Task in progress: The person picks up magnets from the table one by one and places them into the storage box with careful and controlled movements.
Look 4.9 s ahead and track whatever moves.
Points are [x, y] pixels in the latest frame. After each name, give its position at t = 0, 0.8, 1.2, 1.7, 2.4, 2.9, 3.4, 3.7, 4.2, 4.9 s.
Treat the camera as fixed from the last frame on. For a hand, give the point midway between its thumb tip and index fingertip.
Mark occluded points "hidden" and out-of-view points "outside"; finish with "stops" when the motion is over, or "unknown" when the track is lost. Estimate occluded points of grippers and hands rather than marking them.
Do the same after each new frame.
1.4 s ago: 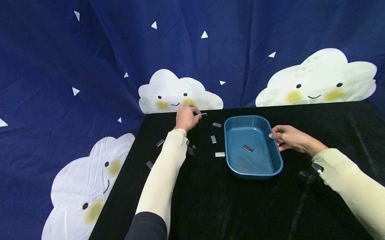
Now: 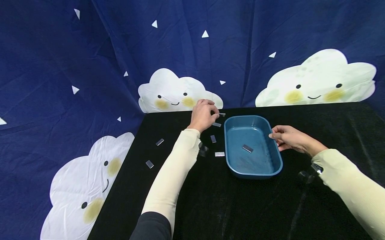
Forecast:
small rectangular silver magnet: [222, 115] [234, 117] [240, 121] [244, 121] [251, 127] [249, 131] [248, 145] stops
left hand: [220, 114] [233, 116] [238, 120] [243, 119] [248, 126] [248, 129] [250, 128] [249, 127] [249, 127] [235, 118]

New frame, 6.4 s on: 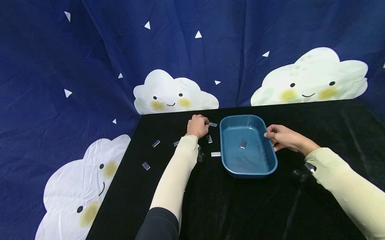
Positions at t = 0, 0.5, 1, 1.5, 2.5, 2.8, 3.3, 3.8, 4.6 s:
small rectangular silver magnet: [213, 125] [213, 125] [213, 125] [213, 125] [213, 127] [213, 125] [212, 123] [213, 119] [234, 118]
left hand: [210, 124] [210, 124] [212, 121] [211, 125] [211, 128] [211, 127] [210, 124] [211, 121] [232, 117]

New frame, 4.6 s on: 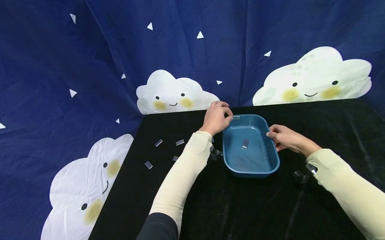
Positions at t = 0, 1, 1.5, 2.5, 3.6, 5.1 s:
small rectangular silver magnet: [236, 117] [242, 124] [242, 127] [236, 141] stops
left hand: [233, 117] [241, 123] [240, 125] [240, 124] [229, 117] [175, 121]

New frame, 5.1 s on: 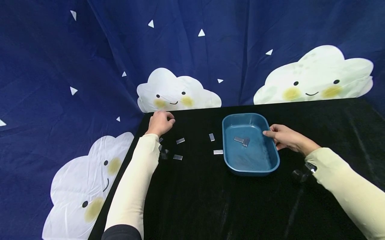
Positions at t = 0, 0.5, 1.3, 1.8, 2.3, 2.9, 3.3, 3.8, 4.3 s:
left hand: [175, 119] [163, 127] [157, 140] [158, 142] [158, 143] [158, 143] [159, 142] [159, 141] [161, 136]

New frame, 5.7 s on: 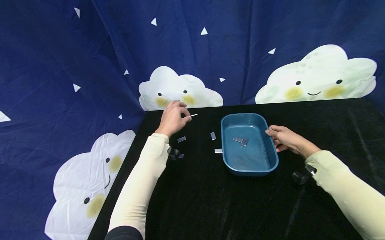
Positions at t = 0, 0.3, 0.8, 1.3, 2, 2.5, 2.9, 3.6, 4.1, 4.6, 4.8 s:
small rectangular silver magnet: [193, 115] [202, 114] [225, 111] [237, 113] [250, 122] [260, 132] [259, 140] hidden hidden hidden hidden
left hand: [192, 117] [200, 116] [222, 112] [234, 114] [247, 122] [257, 132] [258, 139] [257, 145] [257, 147] [256, 145] [256, 142]

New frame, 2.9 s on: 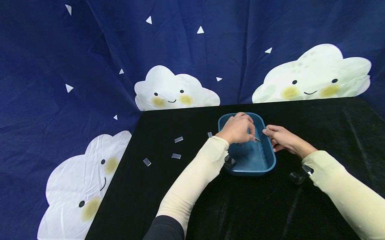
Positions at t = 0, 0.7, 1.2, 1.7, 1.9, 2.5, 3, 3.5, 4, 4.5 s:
small rectangular silver magnet: [257, 139] hidden hidden hidden hidden hidden [235, 134] stops
left hand: [255, 138] [254, 145] [254, 147] [254, 145] [253, 142] [250, 130] [242, 126] [229, 122] [217, 124] [208, 126]

